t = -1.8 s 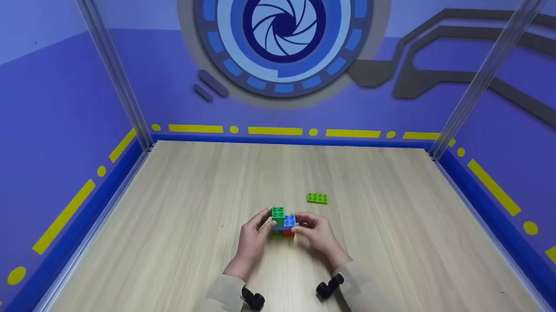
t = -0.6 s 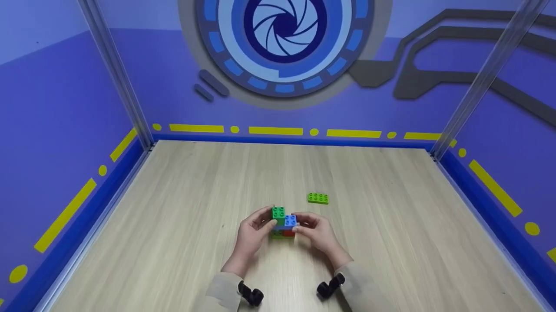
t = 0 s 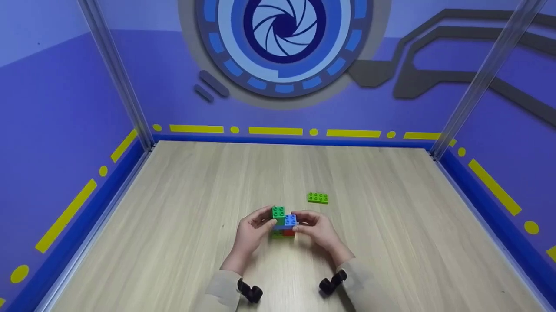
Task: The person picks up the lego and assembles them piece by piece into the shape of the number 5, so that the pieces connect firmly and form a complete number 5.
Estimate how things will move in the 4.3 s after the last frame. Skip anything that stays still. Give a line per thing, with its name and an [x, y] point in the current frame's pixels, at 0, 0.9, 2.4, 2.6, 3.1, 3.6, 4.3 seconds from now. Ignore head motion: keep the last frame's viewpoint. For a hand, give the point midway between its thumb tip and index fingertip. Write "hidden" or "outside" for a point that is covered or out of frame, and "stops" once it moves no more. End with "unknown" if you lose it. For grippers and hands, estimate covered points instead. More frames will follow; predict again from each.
right hand: [296, 222] [310, 213] [328, 197] [327, 199] [326, 202] [325, 202] [318, 202]

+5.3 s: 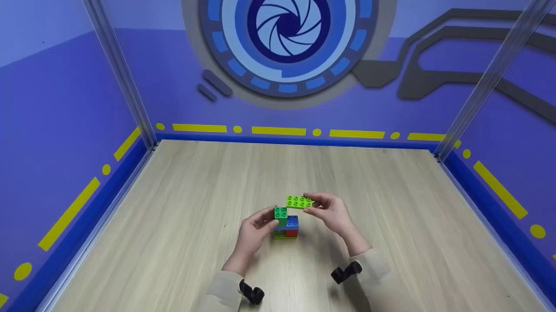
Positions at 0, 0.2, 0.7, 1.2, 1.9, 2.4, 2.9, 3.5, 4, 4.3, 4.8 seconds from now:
lime green flat lego plate: [300, 202] [296, 204] [290, 208] [288, 209] stops
right hand: [307, 205] [304, 207] [298, 210] [295, 211] stops

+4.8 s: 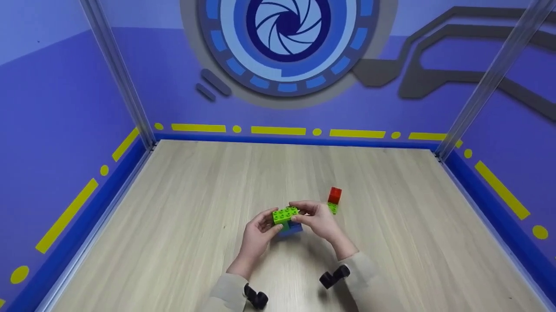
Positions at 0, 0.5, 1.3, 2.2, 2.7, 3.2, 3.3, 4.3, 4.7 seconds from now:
red and lime lego section: [334, 199] [334, 199] [324, 209] [299, 224] [286, 233] stops
right hand: [293, 212] [319, 197] [330, 205] [303, 224] [291, 230] [293, 223] stops

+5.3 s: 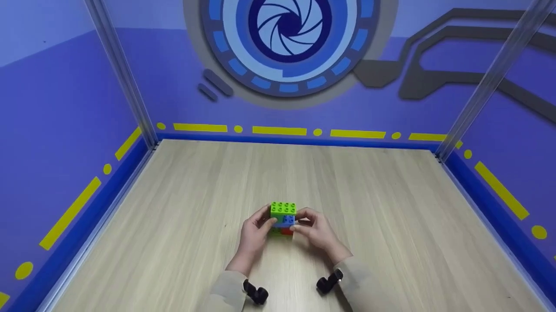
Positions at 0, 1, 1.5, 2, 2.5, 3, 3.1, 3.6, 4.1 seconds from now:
left hand: [277, 213] [276, 213] [276, 213] [280, 217] [282, 224] stops

